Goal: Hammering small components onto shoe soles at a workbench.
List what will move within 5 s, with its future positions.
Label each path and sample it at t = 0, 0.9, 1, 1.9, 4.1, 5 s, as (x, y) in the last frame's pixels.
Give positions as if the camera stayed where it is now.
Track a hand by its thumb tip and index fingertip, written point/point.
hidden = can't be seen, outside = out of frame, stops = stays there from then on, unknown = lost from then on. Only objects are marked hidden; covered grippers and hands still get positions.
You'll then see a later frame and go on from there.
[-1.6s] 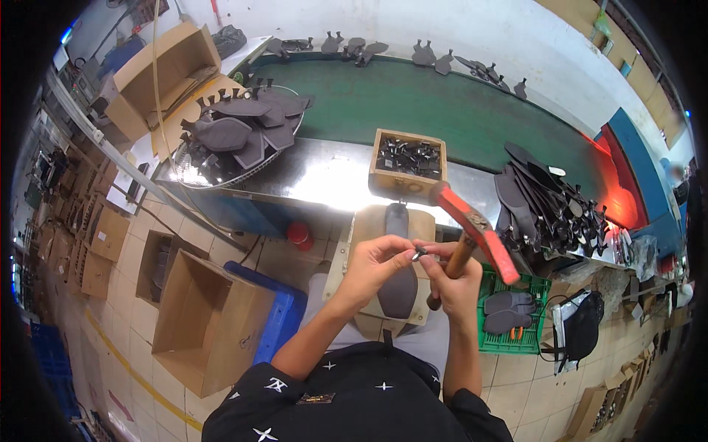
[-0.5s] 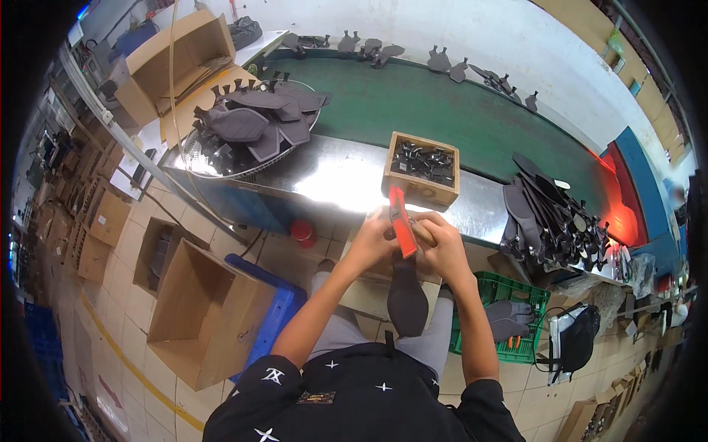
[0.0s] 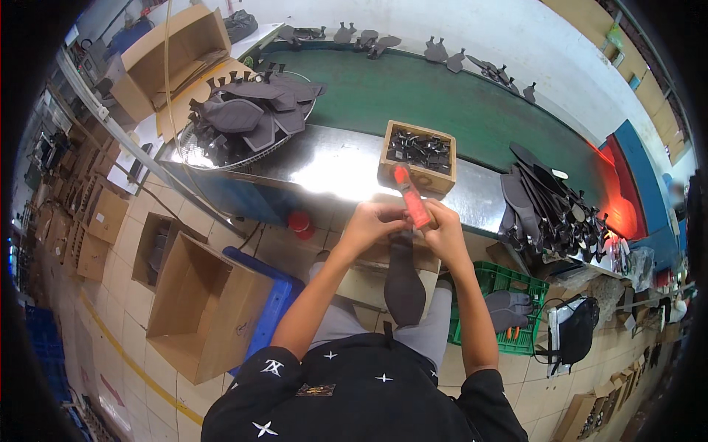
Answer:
red-headed hammer with wooden handle: (416, 210) (435, 230) (434, 234) (478, 235) (445, 249) (445, 249)
small black heel tip: (405, 217) hidden hidden (404, 238) hidden hidden
left hand: (405, 225)/(404, 211) (402, 227)/(406, 217) (404, 226)/(409, 217) (399, 249)/(402, 236) (211, 91)/(207, 85) (459, 180)/(462, 113)
right hand: (416, 223)/(414, 210) (438, 261)/(446, 226) (434, 261)/(442, 227) (465, 264)/(475, 234) (518, 295)/(509, 296) (554, 162)/(547, 147)

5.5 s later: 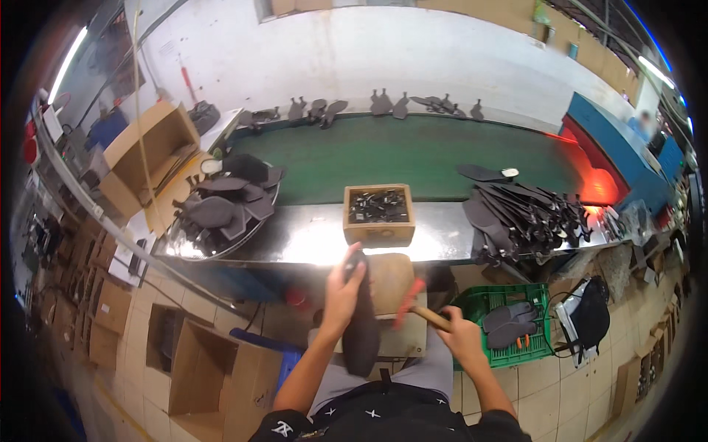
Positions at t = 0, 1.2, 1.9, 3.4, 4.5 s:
red-headed hammer with wooden handle: (423, 312) (468, 266) (469, 277) (397, 256) (431, 274)
dark grey heeled shoe sole: (360, 318) (370, 309) (370, 309) (377, 325) (377, 332)
small black heel tip: hidden (422, 283) (414, 312) (370, 270) (368, 282)
left hand: (363, 264)/(355, 246) (397, 286)/(409, 284) (399, 319)/(396, 296) (368, 278)/(366, 266) (366, 296)/(367, 287)
right hand: (437, 329)/(446, 312) (431, 296)/(424, 282) (419, 313)/(423, 308) (393, 285)/(396, 270) (415, 303)/(415, 287)

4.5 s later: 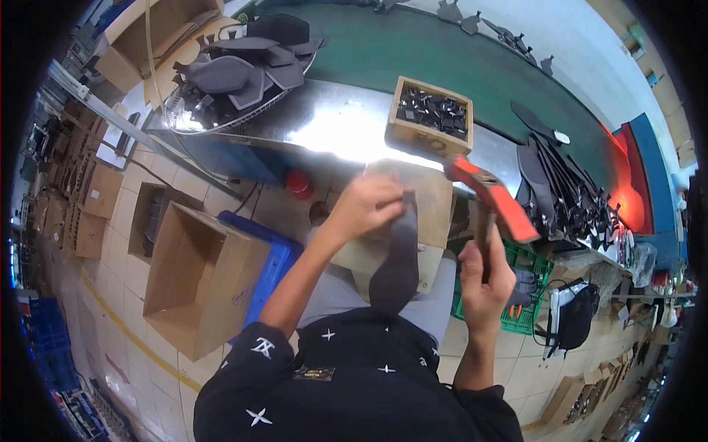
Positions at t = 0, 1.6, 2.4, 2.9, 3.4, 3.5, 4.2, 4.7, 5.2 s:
red-headed hammer with wooden handle: (486, 215) (402, 224) (402, 224) (397, 209) (468, 277) (467, 288) (444, 278) (534, 245) (532, 264)
dark grey heeled shoe sole: (398, 256) (425, 284) hidden hidden hidden hidden hidden hidden hidden
dark grey heeled shoe sole: (538, 123) (538, 123) hidden hidden (396, 232) (406, 240) (411, 237) stops
small black heel tip: hidden hidden hidden hidden hidden hidden hidden (471, 250) (467, 274)
left hand: (402, 212)/(404, 201) (417, 285)/(428, 259) (473, 75)/(453, 21) (371, 172)/(345, 119) (395, 163)/(387, 142) (401, 151)/(390, 132) (412, 93)/(412, 88) (474, 279)/(475, 195) (457, 282)/(469, 255)
right hand: (465, 246)/(472, 227) (492, 251)/(498, 224) (529, 90)/(531, 82) (391, 230)/(422, 187) (470, 302)/(477, 297) (465, 315)/(465, 313) (447, 289)/(444, 280) (488, 263)/(478, 238) (468, 283)/(470, 266)

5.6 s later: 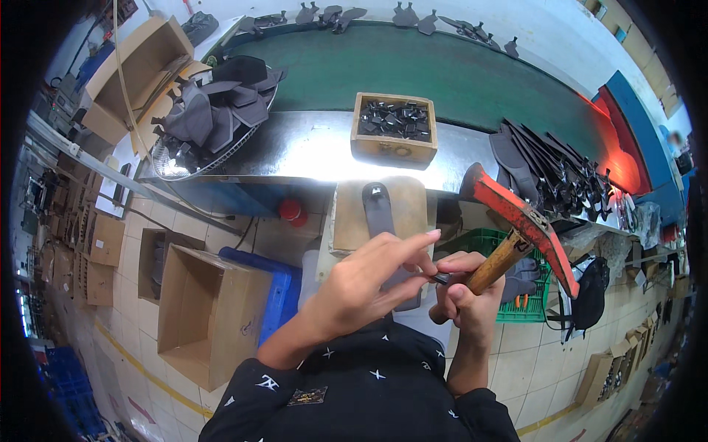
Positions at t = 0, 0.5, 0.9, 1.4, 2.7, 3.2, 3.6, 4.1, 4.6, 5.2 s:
red-headed hammer with wooden handle: (511, 248) (435, 177) (383, 183) (391, 178) (430, 191) (451, 191) (467, 180) (436, 161) (392, 232) (392, 232)
dark grey heeled shoe sole: (385, 238) (389, 252) (392, 256) (394, 256) (392, 253) (392, 256) (386, 255) (404, 272) (395, 336) (417, 375)
small black heel tip: (440, 277) (401, 200) hidden hidden (380, 187) (379, 193) (365, 192) (396, 216) hidden hidden
left hand: (418, 281)/(437, 235) (376, 204)/(369, 184) (379, 199)/(378, 183) (380, 199)/(380, 182) (383, 198)/(384, 185) (389, 214)/(352, 157) (383, 213)/(362, 169) (401, 235)/(386, 228) (392, 303)/(396, 314) (438, 336)/(440, 356)
right hand: (442, 285)/(443, 267) (407, 210)/(405, 201) (394, 196)/(388, 180) (396, 195)/(390, 179) (428, 234)/(430, 198) (450, 249)/(455, 209) (455, 239)/(458, 202) (450, 210)/(442, 181) (408, 250)/(379, 241) (460, 310)/(418, 324)

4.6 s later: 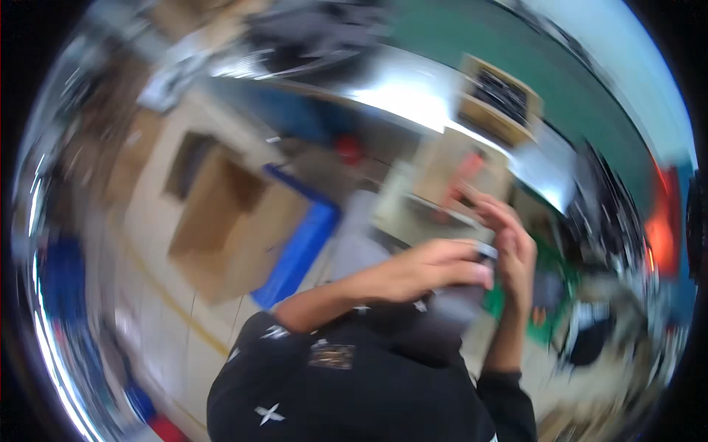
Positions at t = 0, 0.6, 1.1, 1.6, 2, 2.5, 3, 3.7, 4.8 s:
red-headed hammer with wooden handle: (465, 190) (465, 190) (465, 190) (465, 190) (465, 190) (465, 190) (465, 190) (504, 327) (579, 311)
dark grey heeled shoe sole: (454, 309) (482, 348) (489, 322) outside hidden hidden hidden hidden hidden
dark grey heeled shoe sole: hidden hidden hidden hidden hidden (594, 191) (503, 42) hidden hidden
left hand: (485, 276)/(477, 289) (509, 324)/(494, 345) (505, 285)/(509, 289) outside outside (442, 14)/outside (588, 108)/(591, 79) (493, 168)/(497, 143) (549, 290)/(565, 295)
right hand: (510, 233)/(484, 213) (542, 308)/(497, 306) (549, 273)/(522, 270) (572, 267)/(557, 255) (585, 290)/(581, 281) (627, 195)/(616, 203) (662, 144)/(625, 118) (497, 339)/(497, 333) (557, 311)/(557, 281)

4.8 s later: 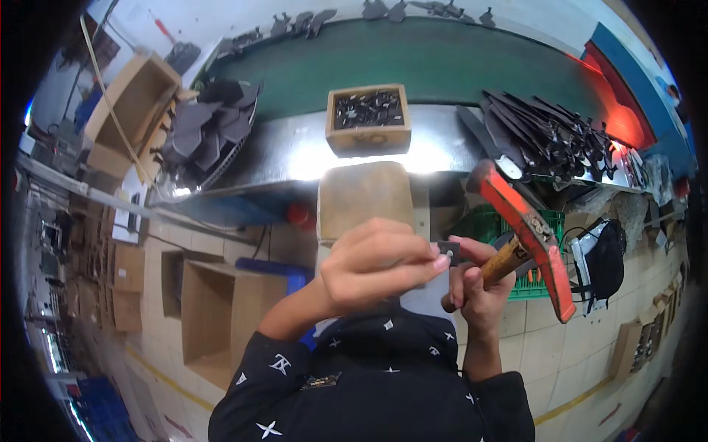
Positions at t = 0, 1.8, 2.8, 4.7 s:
red-headed hammer with wooden handle: (513, 252) (503, 261) (491, 337) (474, 261)
dark grey heeled shoe sole: hidden (345, 302) (389, 294) (373, 235)
small black heel tip: (447, 251) hidden hidden (438, 277)
left hand: (423, 264)/(436, 260) (346, 259)/(342, 255) (382, 277)/(383, 281) (372, 329)/(365, 321)
right hand: (467, 273)/(457, 243) (492, 278)/(497, 283) (471, 354)/(474, 357) (442, 289)/(442, 274)

